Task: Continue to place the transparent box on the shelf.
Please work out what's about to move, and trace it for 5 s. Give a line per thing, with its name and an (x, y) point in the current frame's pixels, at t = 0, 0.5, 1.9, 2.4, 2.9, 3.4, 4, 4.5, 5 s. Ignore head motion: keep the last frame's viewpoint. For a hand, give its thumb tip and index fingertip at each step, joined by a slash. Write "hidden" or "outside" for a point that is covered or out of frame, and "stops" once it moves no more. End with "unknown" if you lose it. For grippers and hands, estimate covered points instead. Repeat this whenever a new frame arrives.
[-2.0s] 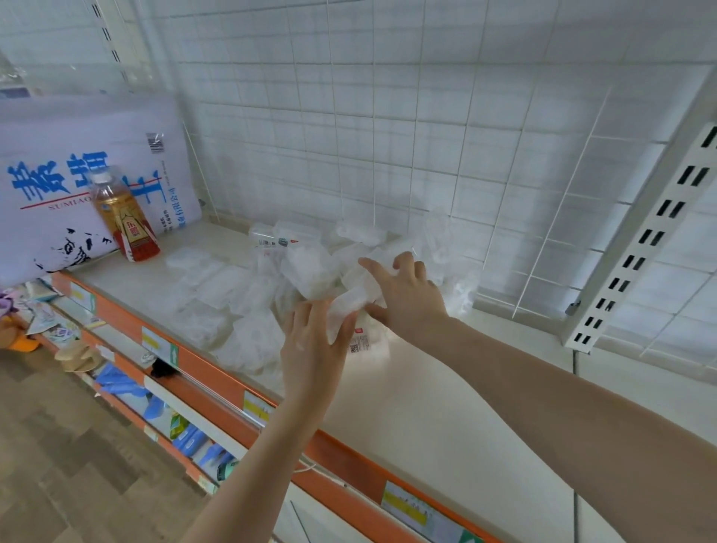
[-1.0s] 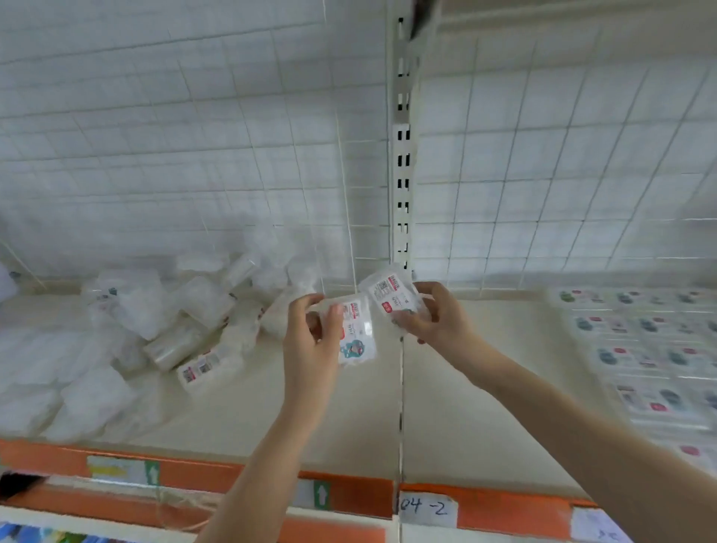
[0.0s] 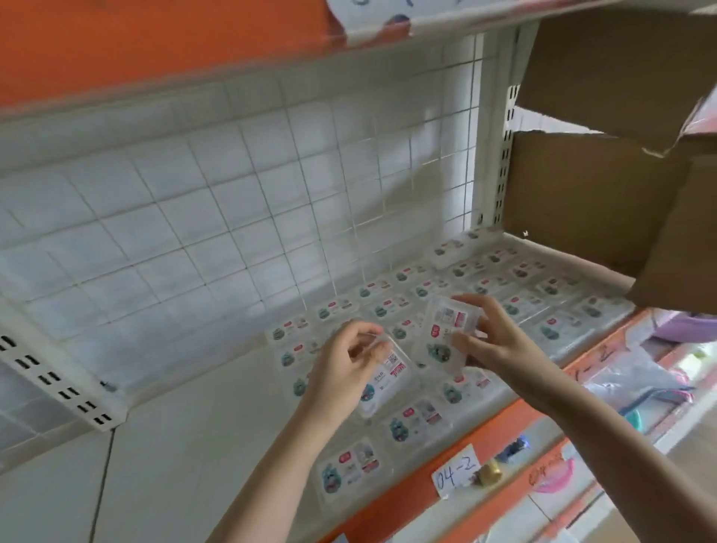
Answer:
transparent labeled box: (383, 376) (458, 322) (474, 260) (478, 255) (472, 258) stops
transparent labeled box: (448, 333) (507, 279) (508, 246) stops
transparent labeled box: (348, 469) (348, 469) (348, 469) (348, 469) (348, 469) (348, 469) (359, 467) (352, 452) (449, 308)
transparent labeled box: (413, 423) (413, 423) (413, 423) (413, 423) (413, 423) (413, 423) (402, 425) (403, 419) (495, 291)
left hand: (391, 341)/(388, 330) (464, 292)/(463, 288) (482, 280)/(467, 262) (484, 275)/(475, 257) (468, 275)/(470, 253) (395, 358)/(393, 339) (395, 483)/(359, 431) (389, 478)/(358, 421) (470, 319)/(446, 288)
right hand: (448, 335)/(450, 302) (515, 268)/(521, 256) (505, 257)/(501, 234) (501, 249)/(500, 231) (510, 239)/(508, 230) (412, 345)/(397, 339) (421, 463)/(393, 418) (409, 454)/(364, 392) (496, 310)/(470, 264)

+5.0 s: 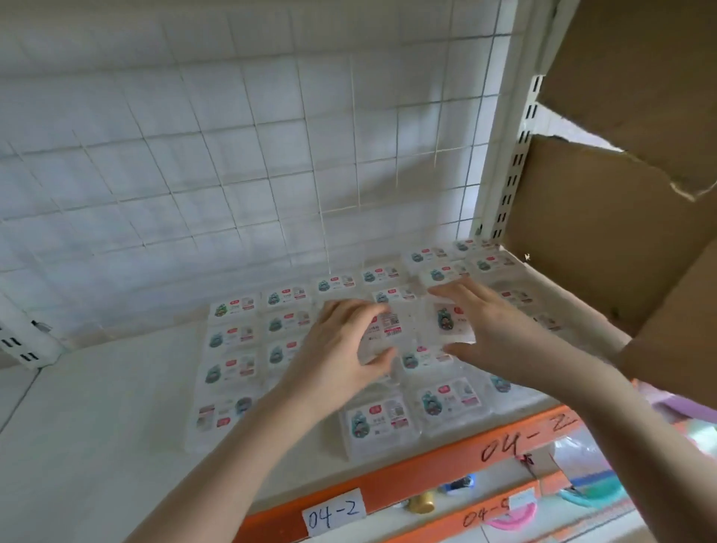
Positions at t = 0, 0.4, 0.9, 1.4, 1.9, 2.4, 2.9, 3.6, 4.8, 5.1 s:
transparent labeled box: (383, 328) (468, 299) stops
transparent labeled box: (451, 319) (517, 295) (514, 292) (518, 284) stops
transparent labeled box: (224, 415) (224, 415) (224, 415) (224, 415) (224, 415) (238, 411) (235, 417) (403, 348) (494, 327) (495, 325)
transparent labeled box: (295, 390) (295, 390) (295, 390) (295, 390) (294, 391) (294, 392) (291, 398) (468, 325) (544, 316) (544, 316)
left hand: (396, 348)/(386, 304) (484, 318)/(464, 284) (466, 314)/(466, 293) (463, 310)/(463, 286) (324, 369)/(328, 348) (247, 461)/(237, 408) (246, 444)/(233, 388) (431, 378)/(408, 320) (490, 347)/(492, 320) (494, 347)/(492, 316)
right hand: (437, 343)/(424, 283) (531, 309)/(495, 269) (504, 306)/(506, 280) (510, 288)/(507, 270) (363, 347)/(350, 338) (304, 430)/(300, 391) (291, 424)/(291, 382) (452, 351)/(441, 291) (527, 317)/(532, 298) (529, 316)/(533, 299)

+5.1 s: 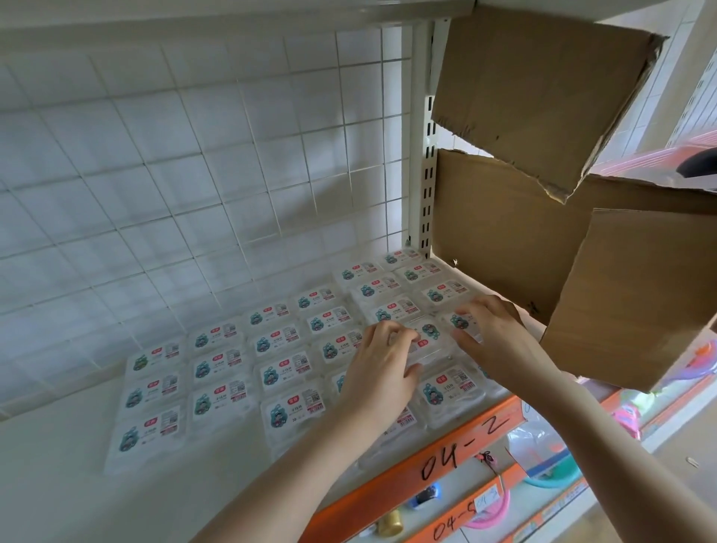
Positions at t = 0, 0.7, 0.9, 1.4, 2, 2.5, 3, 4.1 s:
transparent labeled box: (328, 456) (328, 456) (328, 456) (329, 455) (327, 467) (383, 403) (468, 386) (448, 376)
transparent labeled box: (399, 423) (399, 423) (399, 423) (381, 424) (378, 427) (443, 360) (500, 356) (495, 353)
left hand: (423, 360)/(418, 329) (394, 358)/(387, 335) (335, 394)/(338, 377) (344, 496)/(326, 444) (339, 487)/(339, 412) (391, 428)/(380, 373) (481, 410)/(465, 382) (413, 398)/(434, 381)
right hand: (452, 324)/(456, 306) (434, 319)/(427, 307) (372, 360)/(359, 351) (359, 457)/(337, 401) (364, 463)/(352, 401) (427, 398)/(399, 336) (512, 376)/(473, 337) (464, 366)/(464, 338)

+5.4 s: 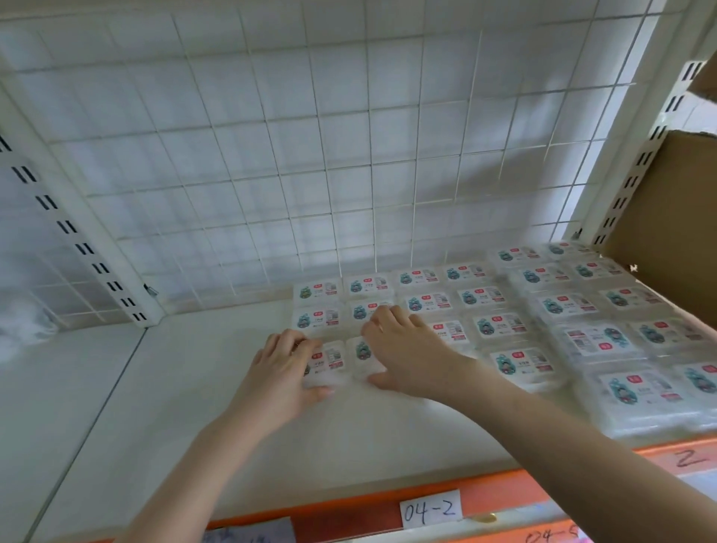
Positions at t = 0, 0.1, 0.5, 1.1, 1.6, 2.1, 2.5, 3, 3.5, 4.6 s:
transparent labeled box: (324, 362) (320, 366) (342, 368) (490, 425) (481, 430) stops
transparent labeled box: (372, 350) (367, 357) (407, 361) (543, 421) (544, 420) (552, 419) stops
transparent labeled box: (317, 320) (317, 320) (317, 320) (317, 320) (317, 320) (317, 320) (322, 328) (353, 286) (424, 267) (417, 267)
transparent labeled box: (371, 310) (371, 310) (371, 310) (371, 310) (371, 310) (371, 310) (366, 317) (408, 278) (464, 266) (469, 262)
left hand: (327, 398)/(314, 350) (327, 393)/(313, 349) (359, 401)/(354, 350) (506, 467)/(501, 419) (475, 447)/(473, 416) (337, 339)/(339, 320) (332, 346)/(321, 306) (363, 306)/(354, 264) (427, 280)/(431, 256) (324, 309)/(327, 278)
right hand: (365, 372)/(367, 329) (357, 381)/(363, 335) (396, 393)/(383, 331) (528, 453)/(501, 381) (528, 435)/(505, 383) (404, 324)/(394, 303) (367, 334)/(369, 302) (395, 298)/(397, 253) (463, 281)/(450, 247) (374, 294)/(365, 274)

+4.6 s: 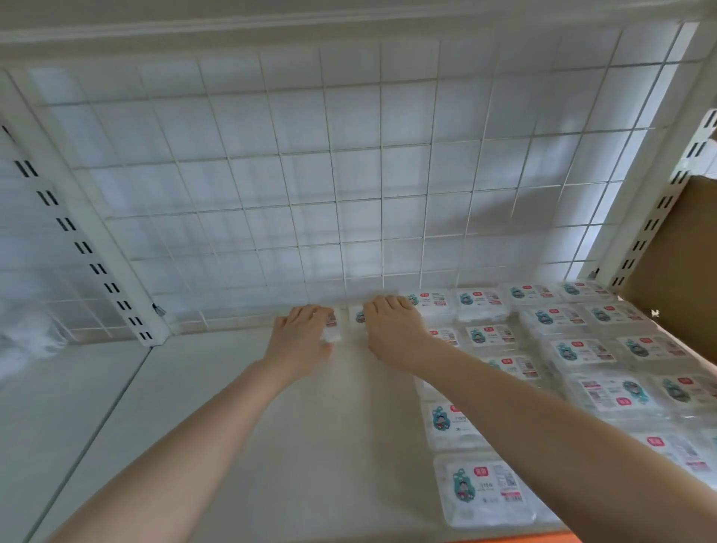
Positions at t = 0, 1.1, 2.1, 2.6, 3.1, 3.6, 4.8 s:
transparent labeled box: (325, 320) (445, 332) (437, 328) stops
transparent labeled box: (367, 316) (500, 333) hidden hidden hidden hidden hidden
left hand: (328, 338)/(333, 307) (448, 349)/(451, 322) (406, 338)/(413, 322) (150, 384)/(171, 375) outside outside outside
right hand: (379, 326)/(372, 304) (494, 351)/(485, 307) (443, 326)/(435, 312) (195, 351)/(195, 351) outside outside outside

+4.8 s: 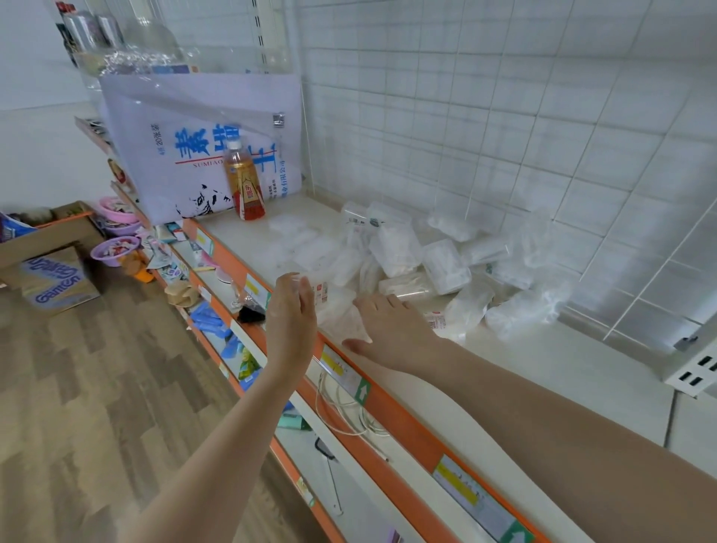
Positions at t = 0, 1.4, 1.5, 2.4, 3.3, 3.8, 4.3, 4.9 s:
transparent labeled box: (315, 294) outside outside hidden hidden hidden hidden hidden
transparent labeled box: (348, 326) outside hidden hidden hidden hidden hidden hidden
left hand: (302, 278)/(303, 282) outside outside unknown
right hand: (344, 339)/(359, 302) outside outside unknown

